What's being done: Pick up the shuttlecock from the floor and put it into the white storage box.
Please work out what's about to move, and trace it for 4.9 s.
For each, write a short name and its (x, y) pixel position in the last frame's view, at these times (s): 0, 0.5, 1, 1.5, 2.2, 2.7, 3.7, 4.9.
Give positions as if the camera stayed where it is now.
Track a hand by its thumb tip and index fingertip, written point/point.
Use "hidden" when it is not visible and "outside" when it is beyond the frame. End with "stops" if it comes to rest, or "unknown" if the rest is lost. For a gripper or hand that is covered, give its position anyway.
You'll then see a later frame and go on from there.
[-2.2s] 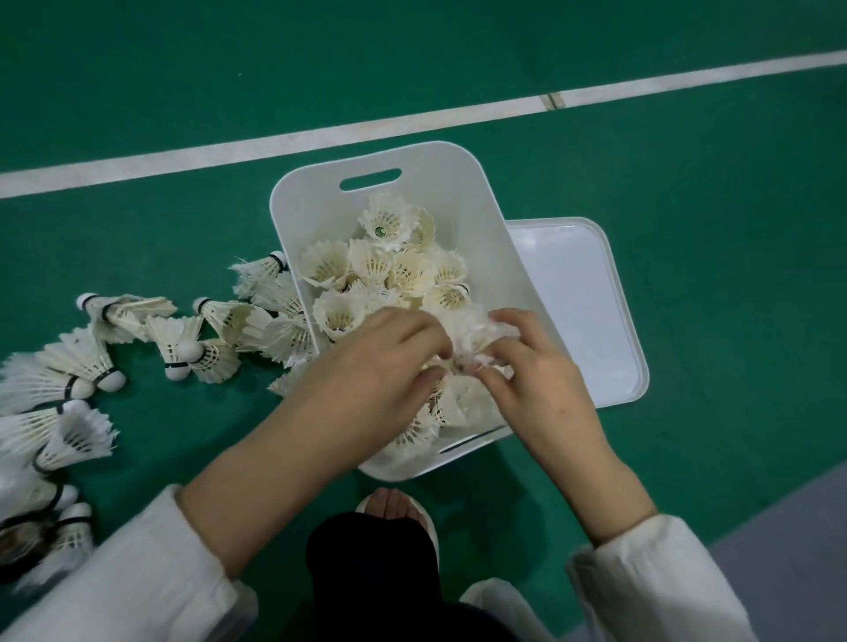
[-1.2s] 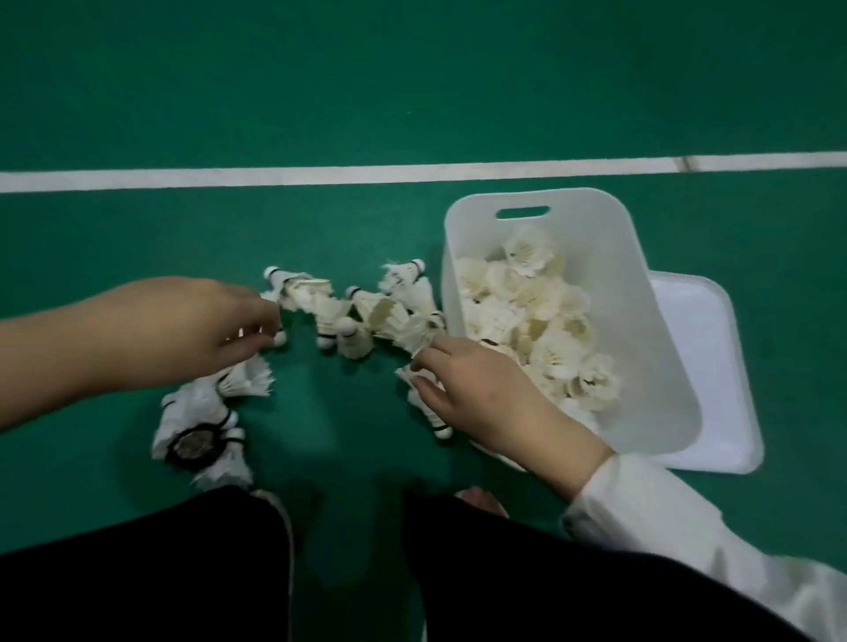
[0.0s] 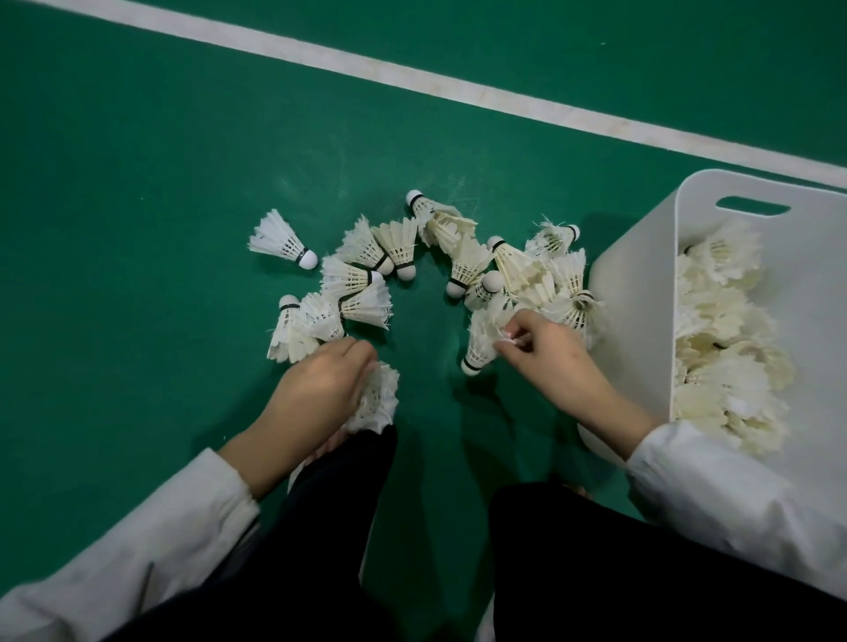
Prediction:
black-feathered shuttlecock: (334, 363) (334, 363) (355, 356) (407, 303) (814, 253) (802, 291) (752, 425) (709, 406)
white shuttlecock: (375, 397) (301, 435) (342, 413) (384, 364) (676, 314) (690, 350) (719, 425) (792, 323)
white shuttlecock with red dot: (498, 322) (483, 340) (481, 342) (496, 320) (838, 325) (692, 338) (698, 343) (698, 343)
white shuttlecock: (479, 348) (468, 369) (466, 367) (474, 355) (507, 338) stops
left hand: (365, 364)/(362, 371) (294, 405)/(337, 352) (336, 373)/(362, 352) (396, 316)/(398, 316) (792, 264)/(769, 260) (768, 311)/(769, 308) (779, 385)/(792, 384) (846, 314)/(816, 292)
right hand: (497, 340)/(507, 341) (481, 364)/(488, 366) (484, 352)/(490, 357) (501, 335)/(493, 339) (845, 343)/(821, 342) (690, 348)/(677, 359) (725, 433)/(731, 376) (798, 352)/outside

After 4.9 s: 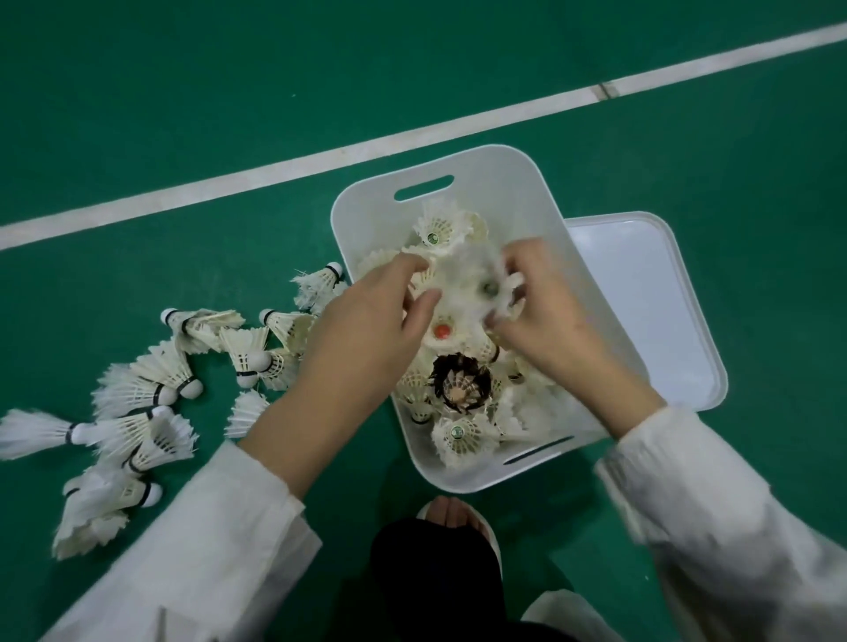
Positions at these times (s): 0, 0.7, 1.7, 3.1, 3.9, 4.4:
white shuttlecock: (476, 281) hidden (512, 259) stops
white shuttlecock: (247, 414) hidden (268, 421) (136, 560) (288, 376) (310, 365)
white shuttlecock: (351, 348) (351, 348) (345, 330) (258, 451) (425, 221) (395, 271)
white shuttlecock: (119, 490) (119, 490) (119, 490) (108, 501) (294, 279) (302, 272)
left hand: (443, 280)/(434, 265) (293, 380)/(297, 368) (243, 425)/(233, 426) (107, 515)/(106, 519) (291, 303)/(290, 293) (303, 300)/(301, 288)
right hand: (477, 309)/(489, 271) (464, 279)/(463, 254) (357, 374)/(335, 340) (261, 463)/(268, 465) (429, 237)/(426, 235) (390, 296)/(381, 292)

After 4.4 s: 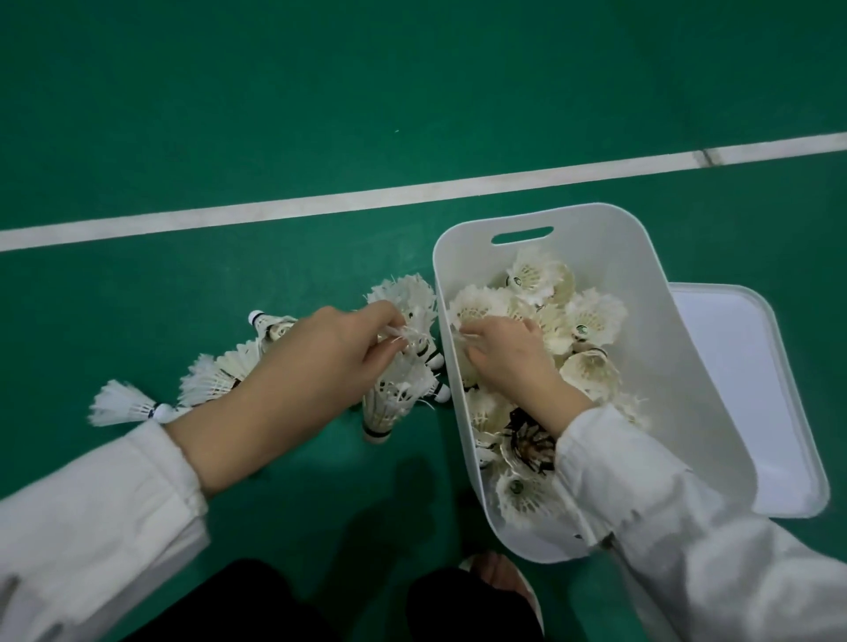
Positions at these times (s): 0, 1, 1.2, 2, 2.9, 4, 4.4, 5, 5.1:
white shuttlecock: (393, 394) (507, 258) (487, 270) (484, 277) stops
white shuttlecock: (404, 304) (429, 329) (425, 301) (534, 274) stops
white shuttlecock: (345, 384) (345, 384) (345, 384) (345, 384) (345, 384) (325, 454) (308, 455) (280, 444) (271, 420)
white shuttlecock: (230, 442) (230, 442) (230, 442) (230, 442) hidden (226, 465) (118, 620) (106, 582) (98, 581)
left hand: (403, 332)/(400, 319) (408, 347)/(430, 332) (402, 348)/(422, 336) (376, 295)/(398, 281) (239, 450)/(246, 440) (214, 474)/(203, 474) (111, 537)/(89, 536) (84, 495)/(79, 513) (84, 482)/(72, 513)
right hand: (469, 335)/(459, 329) (516, 268)/(521, 275) (495, 283)/(496, 289) (518, 300)/(526, 308) (332, 430)/(335, 404) (313, 482)/(298, 432) (278, 470)/(298, 459) (267, 466)/(267, 463) (257, 443)/(255, 437)

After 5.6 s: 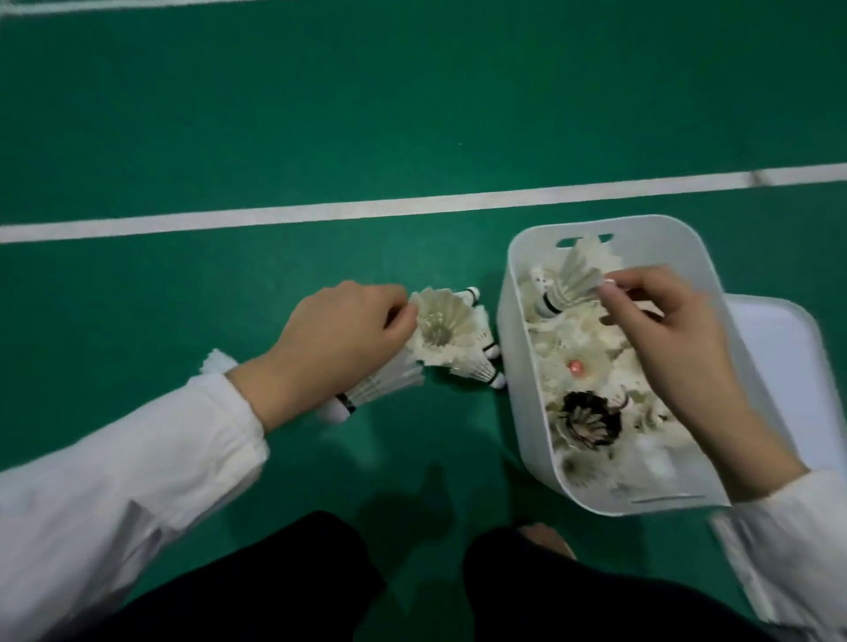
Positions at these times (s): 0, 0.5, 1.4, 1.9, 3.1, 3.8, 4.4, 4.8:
white shuttlecock: (572, 282) (589, 350) hidden hidden hidden hidden hidden hidden
white shuttlecock: (375, 384) (460, 396) (491, 317) (500, 322) hidden (590, 318) stops
white shuttlecock: (441, 327) (513, 337) (575, 311) hidden hidden hidden hidden hidden
white shuttlecock: (386, 346) (386, 346) (386, 346) (386, 346) (386, 346) (383, 367) (380, 387) (416, 451)
white shuttlecock: (444, 345) (444, 345) (444, 345) (444, 345) (444, 345) (437, 349) (439, 355) (450, 322)
white shuttlecock: (479, 368) (479, 368) (479, 368) (479, 368) (479, 368) (468, 377) (457, 386) (445, 379)
left hand: (417, 295)/(384, 329) (504, 310)/(474, 340) (514, 355)/(499, 343) (510, 341)/(505, 341) (367, 394)/(365, 396) (391, 347)/(401, 305) (389, 375)/(378, 371) (439, 400)/(446, 366)
right hand: (598, 284)/(595, 287) (587, 367)/(586, 365) (579, 318)/(579, 325) (576, 333)/(568, 299) (546, 317)/(541, 309) (457, 358)/(440, 339) (437, 354)/(442, 350) (455, 336)/(455, 338)

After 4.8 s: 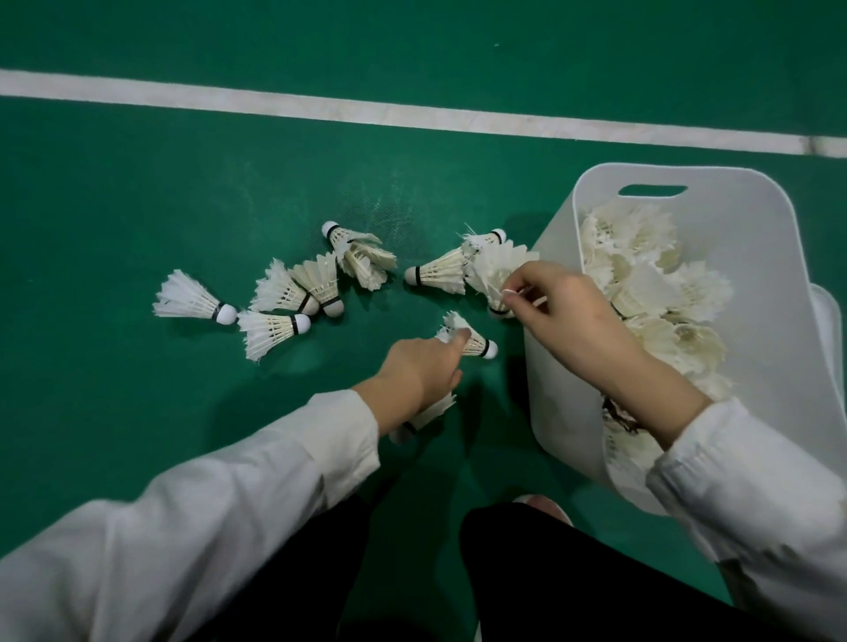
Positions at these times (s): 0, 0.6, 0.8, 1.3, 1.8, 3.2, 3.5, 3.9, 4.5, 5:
white shuttlecock: (426, 413) (445, 396) (439, 389) (600, 408) hidden (806, 423) (741, 447) (706, 452) stops
white shuttlecock: (500, 274) (517, 296) (632, 279) (637, 448) (653, 461) stops
white shuttlecock: (467, 338) (458, 331) (469, 325) (659, 344) (762, 380) hidden (718, 411) (718, 411) hidden hidden
white shuttlecock: (438, 273) (438, 273) (438, 273) (438, 273) (438, 273) (438, 273) (438, 273) (438, 273) (438, 273) (436, 291)
left hand: (460, 361)/(469, 322) (457, 345)/(450, 343) (456, 333)/(450, 340) (663, 370)/(603, 355) (802, 408)/(717, 403) (777, 463)/(748, 446) (754, 412)/(694, 409) (519, 398)/(499, 378) (387, 306)/(395, 283) (365, 287)/(389, 270)
right hand: (506, 292)/(503, 295) (525, 332)/(516, 327) (639, 307)/(633, 305) (640, 472)/(623, 465) (839, 416)/(820, 394) (785, 402)/(801, 400) (752, 426)/(750, 429) (743, 401)/(735, 394) (459, 308)/(471, 265) (447, 297)/(456, 291)

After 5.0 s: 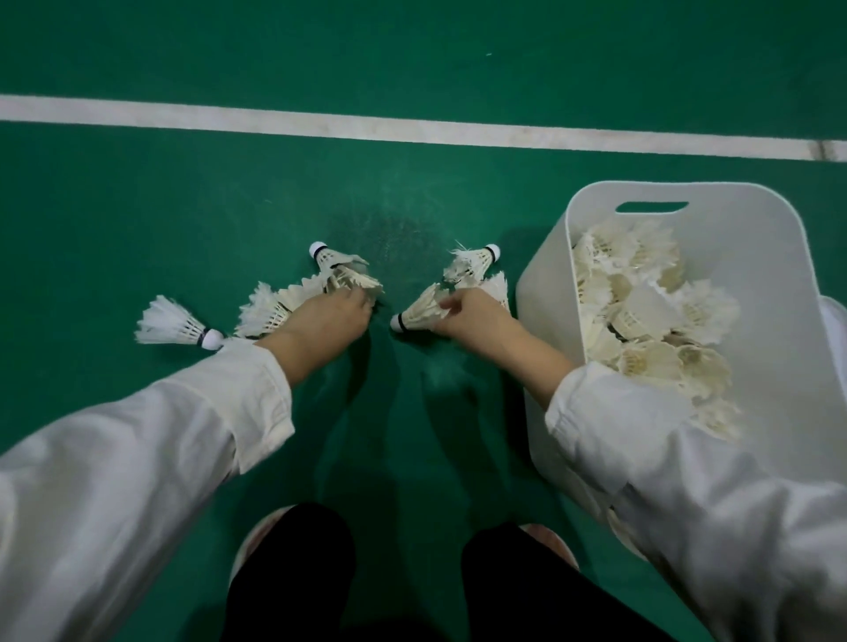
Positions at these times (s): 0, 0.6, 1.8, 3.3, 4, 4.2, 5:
white shuttlecock: (421, 311) (406, 333) (748, 396) (709, 427) (709, 427) (709, 427) hidden
white shuttlecock: (353, 282) (312, 375) (535, 431) (707, 403) outside (762, 412) hidden
white shuttlecock: (304, 291) (295, 295) (597, 345) (749, 482) (776, 490) (776, 490) hidden
left hand: (346, 309)/(372, 290) (335, 310)/(316, 265) (613, 389)/(559, 369) (733, 487)/(700, 471) (764, 436)/(704, 417) (635, 408)/(617, 407) (474, 382)/(467, 372)
right hand: (429, 319)/(441, 312) (416, 346)/(413, 341) (794, 416)/(782, 408) (737, 494)/(726, 501) (838, 427)/(835, 434) (753, 428)/(743, 428) (656, 411)/(634, 401)

